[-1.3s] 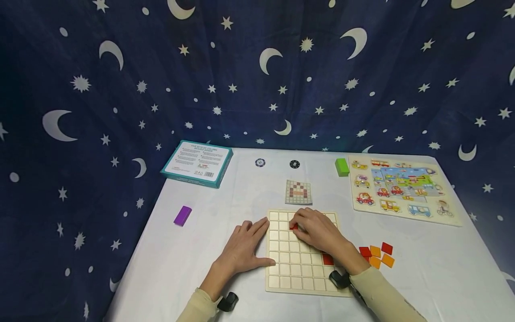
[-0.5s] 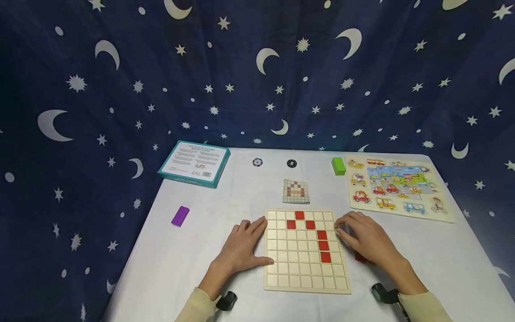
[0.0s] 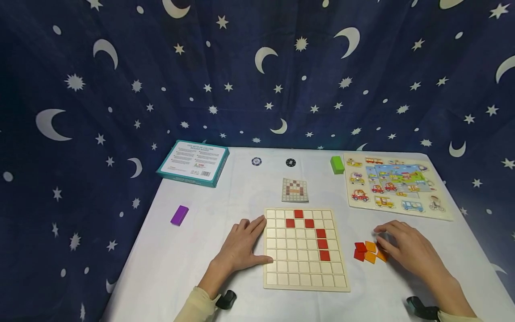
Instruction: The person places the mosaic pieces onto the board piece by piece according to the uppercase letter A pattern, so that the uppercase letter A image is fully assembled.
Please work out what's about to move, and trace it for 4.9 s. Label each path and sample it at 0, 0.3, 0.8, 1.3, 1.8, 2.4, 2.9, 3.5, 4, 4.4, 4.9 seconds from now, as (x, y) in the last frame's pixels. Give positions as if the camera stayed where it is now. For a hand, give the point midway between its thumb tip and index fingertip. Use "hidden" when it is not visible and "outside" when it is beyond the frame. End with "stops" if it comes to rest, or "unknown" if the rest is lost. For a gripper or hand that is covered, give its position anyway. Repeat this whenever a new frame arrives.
red square mosaic tile: (380, 245) (382, 242) (383, 241) (380, 239) (352, 227) (297, 224) (280, 232) stops
right hand: (378, 241) (386, 249) (388, 248) (385, 246) (356, 232) (301, 229) (283, 235) (283, 236) (304, 232) (348, 233) (364, 250)

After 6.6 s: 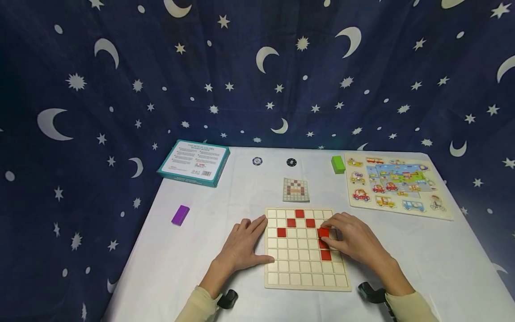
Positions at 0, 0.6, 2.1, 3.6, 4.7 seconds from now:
red square mosaic tile: (323, 233) (285, 240) (281, 242) stops
red square mosaic tile: (359, 254) (359, 254) (359, 254) (359, 253) (347, 248)
right hand: (325, 236) (286, 242) (281, 245) (362, 256) (352, 253)

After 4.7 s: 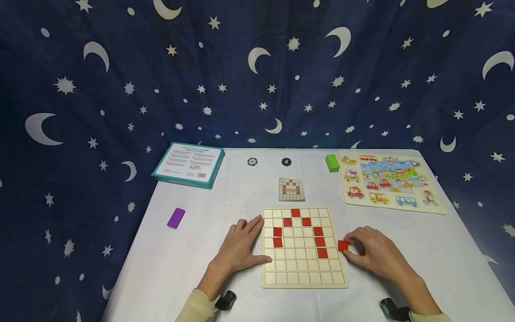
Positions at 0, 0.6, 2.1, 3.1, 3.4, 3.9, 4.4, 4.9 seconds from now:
red square mosaic tile: (343, 245) (298, 246) (280, 253) stops
orange square mosaic tile: (370, 243) (370, 243) (370, 243) (370, 243) (370, 243) (371, 243) (370, 244) (349, 235)
right hand: (347, 250) (302, 249) (283, 256) (324, 244) (357, 244) (373, 248) (371, 248) (350, 239)

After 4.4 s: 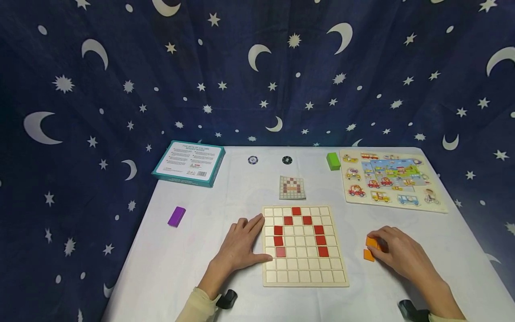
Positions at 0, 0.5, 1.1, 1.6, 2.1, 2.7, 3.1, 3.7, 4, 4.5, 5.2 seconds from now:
orange square mosaic tile: (371, 242) (350, 234) (309, 236) (294, 237) (291, 241) stops
right hand: (372, 247) (351, 238) (309, 237) (294, 239) (289, 244) (290, 242) (291, 241) (326, 241) (353, 247) (368, 259) (367, 258)

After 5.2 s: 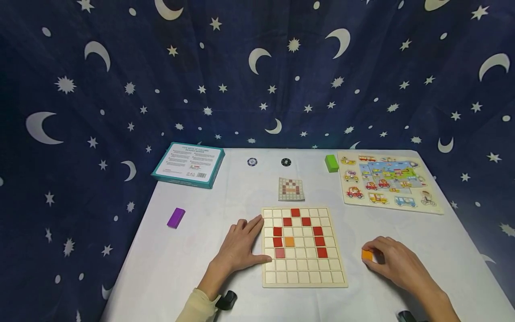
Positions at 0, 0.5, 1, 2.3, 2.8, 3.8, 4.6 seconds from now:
orange square mosaic tile: (367, 255) (339, 241) (312, 238) (299, 241) stops
right hand: (366, 259) (339, 245) (312, 241) (302, 243) (327, 239) (383, 257) (374, 254)

